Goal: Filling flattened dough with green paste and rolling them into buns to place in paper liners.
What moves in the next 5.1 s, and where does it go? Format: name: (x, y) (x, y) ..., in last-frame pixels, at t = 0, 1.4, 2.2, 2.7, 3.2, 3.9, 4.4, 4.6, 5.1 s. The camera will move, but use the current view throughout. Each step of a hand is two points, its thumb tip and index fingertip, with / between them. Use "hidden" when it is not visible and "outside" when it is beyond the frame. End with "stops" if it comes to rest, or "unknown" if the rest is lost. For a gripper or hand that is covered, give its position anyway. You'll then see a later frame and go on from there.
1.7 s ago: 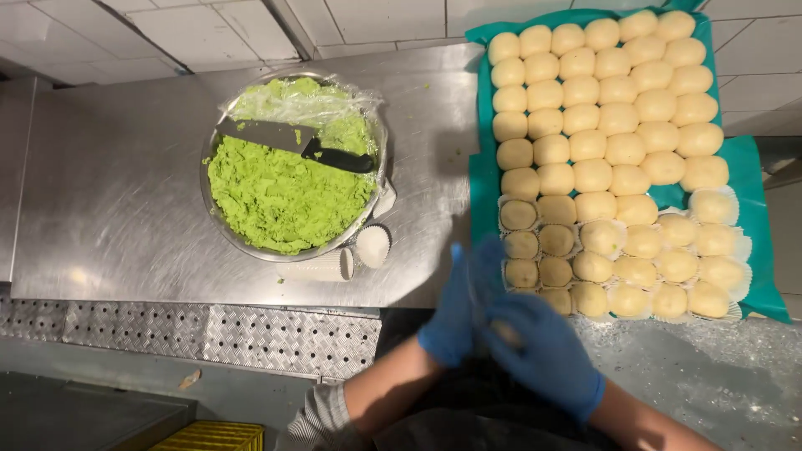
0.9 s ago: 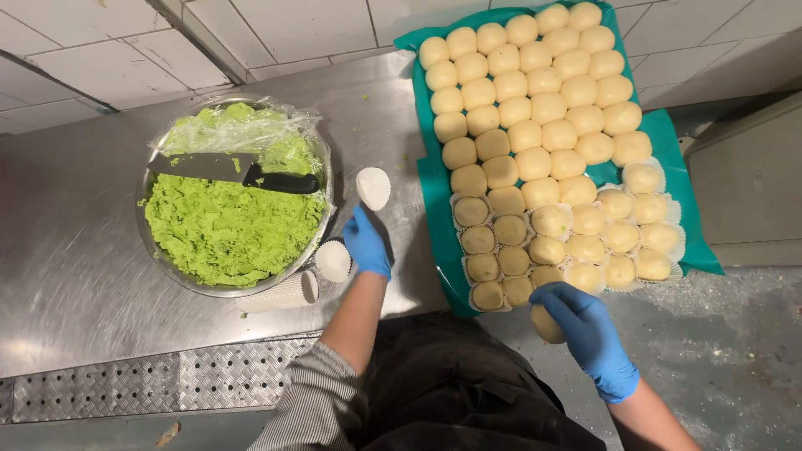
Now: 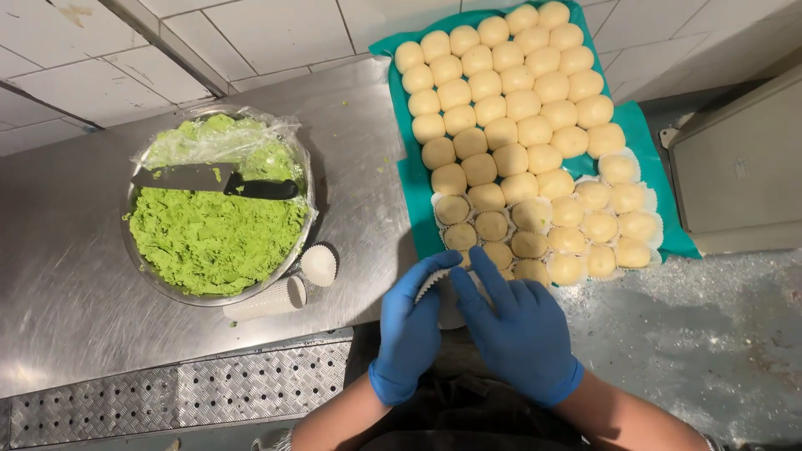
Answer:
filled dough bun: hidden hidden hidden hidden (533, 289) (533, 280) (510, 270) (504, 269) (502, 254)
small stack of white paper liners: (434, 282) (464, 294) (471, 298) (431, 271) (363, 230) stops
single white paper liner: hidden hidden hidden (468, 293) (491, 277) (487, 275) (491, 246) (483, 256) (491, 274)
left hand: (433, 293)/(452, 258) (446, 312)/(463, 269) (450, 314)/(467, 269) (411, 250)/(422, 244) (486, 286)/(458, 223) (474, 271)/(485, 245) (470, 261)/(502, 256) (469, 263)/(495, 254) (491, 274)/(475, 235)
right hand: (475, 314)/(458, 268) (494, 335)/(474, 312) (492, 328)/(488, 312) (484, 297)/(489, 288) (507, 272)/(516, 269) (542, 266)/(510, 255) (492, 279)/(507, 244) (491, 294)/(506, 244) (515, 256)/(510, 231)

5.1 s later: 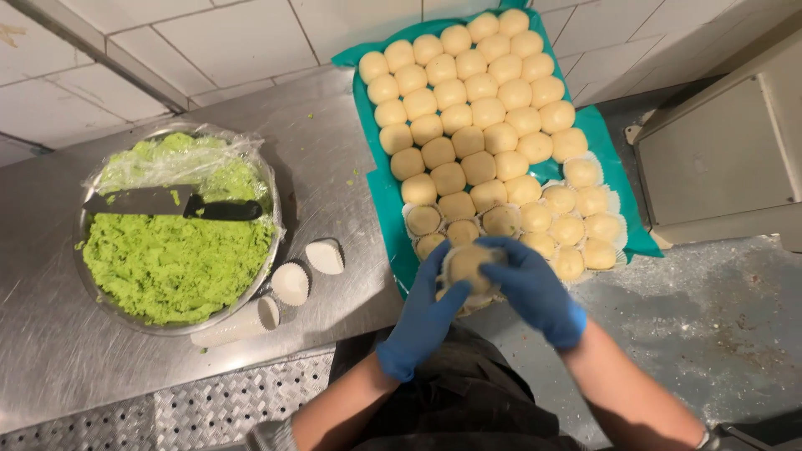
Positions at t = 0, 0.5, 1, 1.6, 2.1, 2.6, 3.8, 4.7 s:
filled dough bun: (471, 267) (550, 166) hidden hidden hidden (549, 173) stops
single white paper liner: (464, 283) (541, 156) hidden hidden hidden hidden (545, 163) (545, 163)
plain dough piece: (523, 190) (523, 190) (523, 190) (523, 190) (514, 186) (516, 187) (447, 258) (464, 277)
left hand: (463, 285)/(446, 245) (390, 289)/(396, 265) (379, 289)/(393, 271) (387, 291)/(402, 273) (392, 287)/(406, 270) (392, 286)/(406, 269) (432, 268)/(432, 241) (445, 287)/(448, 259)
right hand: (487, 263)/(481, 237) (554, 163)/(559, 146) (522, 186)/(521, 173) (512, 192)/(526, 180) (508, 202)/(522, 184) (504, 204)/(525, 186) (506, 232)/(487, 213) (478, 299)/(471, 246)

